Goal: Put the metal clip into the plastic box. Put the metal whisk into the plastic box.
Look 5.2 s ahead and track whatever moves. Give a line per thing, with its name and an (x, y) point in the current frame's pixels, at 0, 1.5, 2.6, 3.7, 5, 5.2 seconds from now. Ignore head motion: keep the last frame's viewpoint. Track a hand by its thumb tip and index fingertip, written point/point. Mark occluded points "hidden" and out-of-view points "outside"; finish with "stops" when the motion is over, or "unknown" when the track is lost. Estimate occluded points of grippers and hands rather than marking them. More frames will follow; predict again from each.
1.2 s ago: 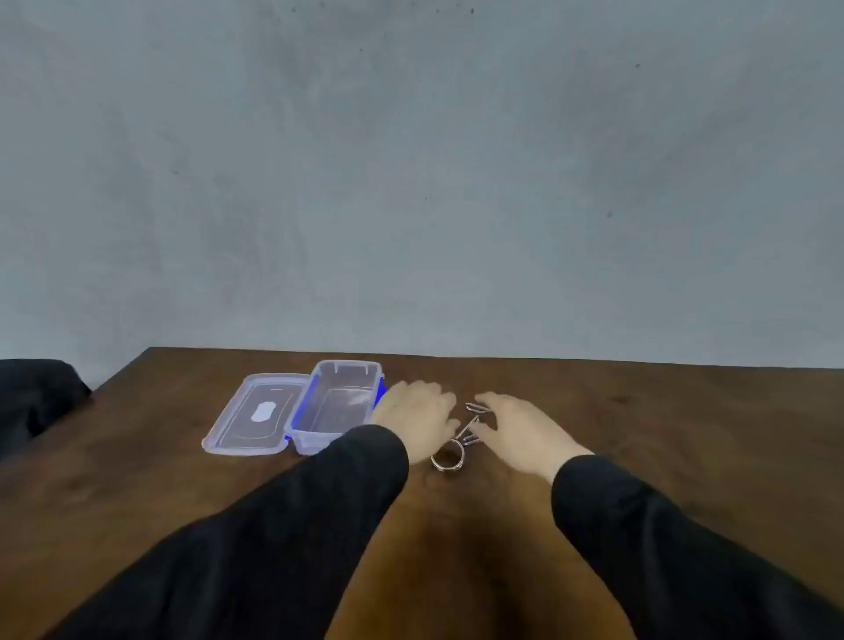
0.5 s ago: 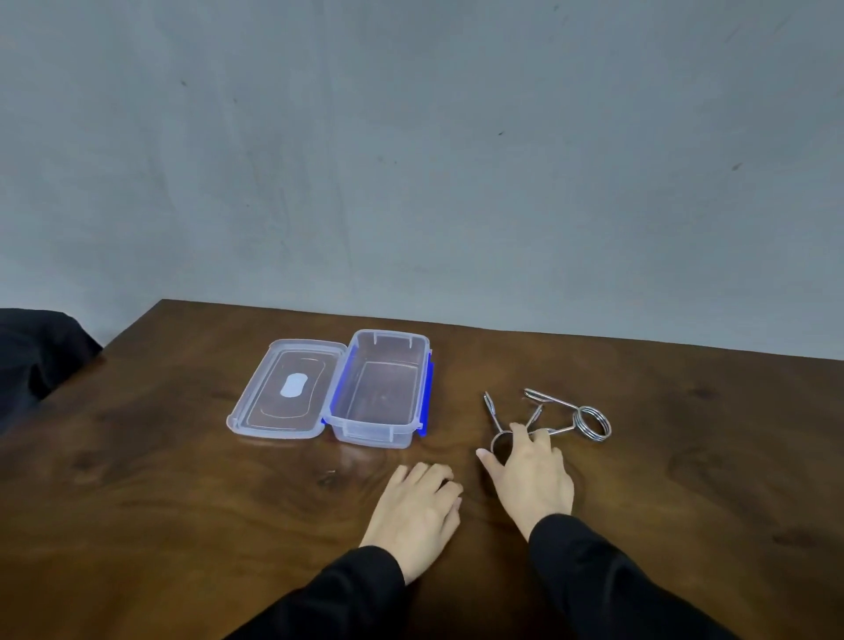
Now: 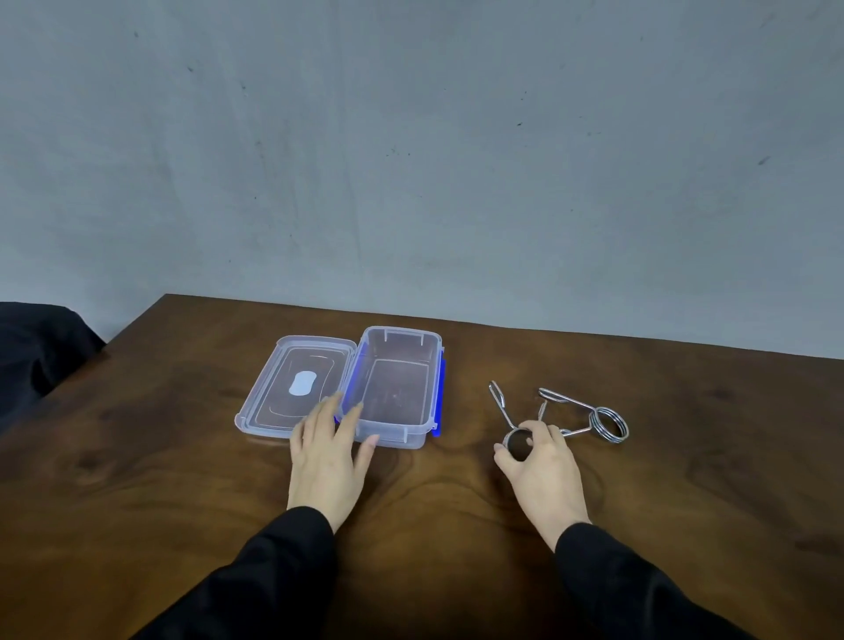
metal spring clip: (518, 422) (396, 392) (409, 394) stops
metal spring clip: (588, 418) (588, 418) (592, 412) (410, 338) (402, 358) (402, 358)
left hand: (371, 436)/(356, 410) (376, 411)/(371, 388) (495, 420)/(491, 414) (386, 373)/(388, 370) (342, 389)/(341, 386) (340, 426)/(329, 413)
right hand: (497, 444)/(519, 425) (392, 414)/(403, 404) (565, 419)/(571, 451) (437, 368)/(444, 378) (435, 364)/(444, 356) (440, 375)/(446, 371)

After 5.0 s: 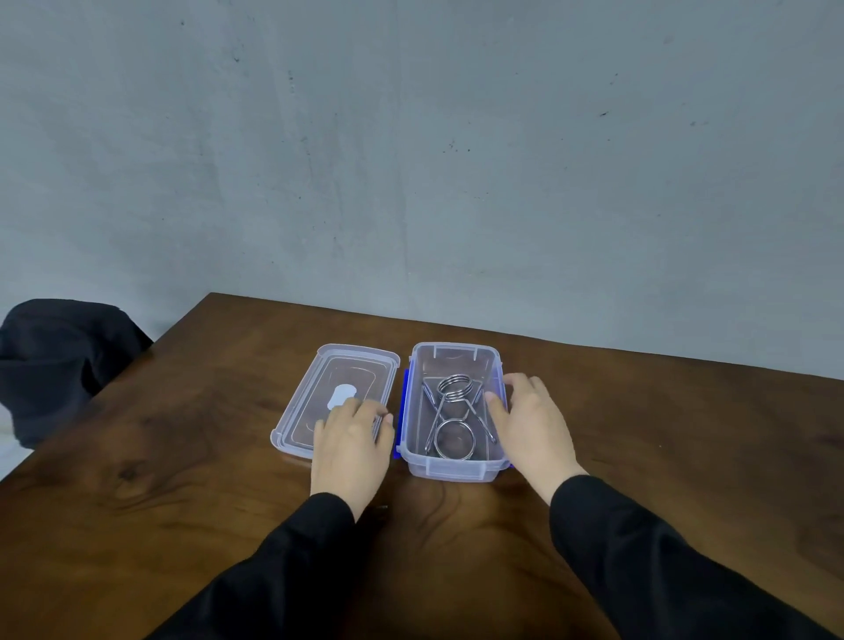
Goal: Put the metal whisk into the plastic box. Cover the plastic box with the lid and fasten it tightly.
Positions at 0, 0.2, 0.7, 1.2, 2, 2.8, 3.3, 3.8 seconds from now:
clear plastic lid with label: (338, 400) (338, 401) (353, 390) (498, 329) (491, 422) (494, 429) (495, 427) (504, 404)
clear plastic box with blue latches: (454, 410) (453, 412) (479, 436) (512, 458) (496, 450) (496, 449) (497, 447) (506, 422)
left hand: (386, 413)/(384, 408) (382, 451)/(370, 436) (389, 426)/(381, 423) (435, 358)/(445, 367) (443, 438)/(435, 422) (453, 447)/(427, 419) (456, 434)/(455, 415) (472, 403)/(470, 388)
right hand: (490, 390)/(499, 380) (495, 402)/(500, 396) (525, 428)/(522, 430) (566, 398)/(572, 381) (535, 434)/(538, 423) (538, 450)/(548, 437) (530, 447)/(536, 431) (538, 421)/(546, 403)

